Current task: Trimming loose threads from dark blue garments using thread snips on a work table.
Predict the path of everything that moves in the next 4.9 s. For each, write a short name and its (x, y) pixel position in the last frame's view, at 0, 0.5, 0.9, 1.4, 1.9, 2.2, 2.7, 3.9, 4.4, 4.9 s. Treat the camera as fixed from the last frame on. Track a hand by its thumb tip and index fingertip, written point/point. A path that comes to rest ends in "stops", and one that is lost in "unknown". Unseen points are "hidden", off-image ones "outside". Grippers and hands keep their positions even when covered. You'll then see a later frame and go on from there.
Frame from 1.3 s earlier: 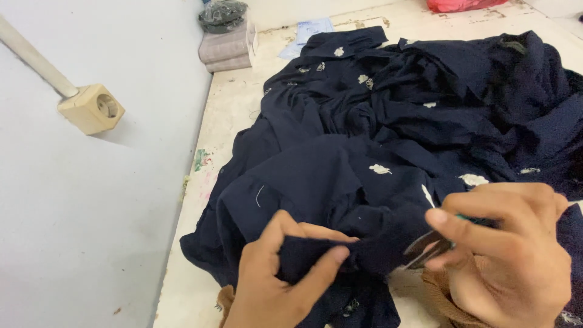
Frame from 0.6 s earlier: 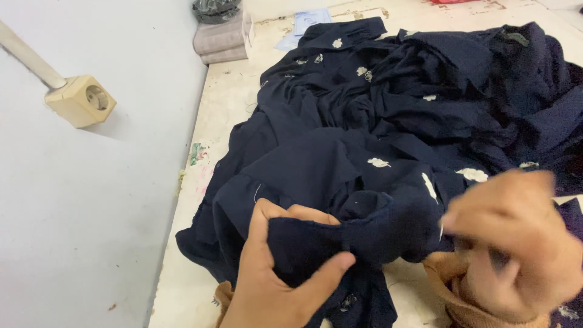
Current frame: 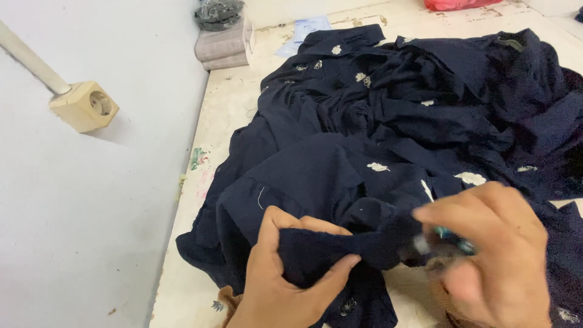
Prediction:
dark blue garment with white flower motifs: (363, 177) (358, 176) (361, 175) (366, 175) (362, 177) (363, 174) (353, 173) stops
teal-handled thread snips: (445, 242) (423, 236) (439, 240) (467, 281) (434, 272) (416, 268) (440, 241) (411, 235) (407, 230) (414, 237)
left hand: (355, 256)/(323, 237) (355, 258)/(322, 239) (332, 249)/(333, 252) (334, 271)/(335, 288) (329, 281)/(348, 285) (337, 274)/(326, 297) (331, 246)/(322, 270) (321, 244)/(309, 259) (330, 243)/(317, 265) (330, 239)/(314, 266)
right hand: (460, 282)/(420, 213) (417, 226)/(387, 223) (379, 237)/(386, 234) (405, 261)/(402, 268) (461, 318)/(440, 323) (359, 250)/(351, 240) (376, 255)/(368, 230) (383, 248)/(380, 230) (372, 253)/(375, 229) (382, 283)/(382, 241)

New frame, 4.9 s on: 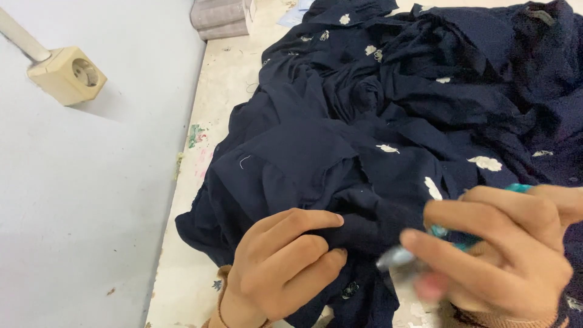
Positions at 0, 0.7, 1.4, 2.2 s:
teal-handled thread snips: (442, 237) (464, 273) (493, 322) (427, 215)
left hand: (344, 235)/(324, 264) (343, 233)/(319, 260) (345, 232)/(327, 255) (343, 224)/(332, 244)
right hand: (402, 287)/(403, 239) (429, 262)/(398, 247) (444, 309)/(423, 306) (408, 202)/(399, 207)

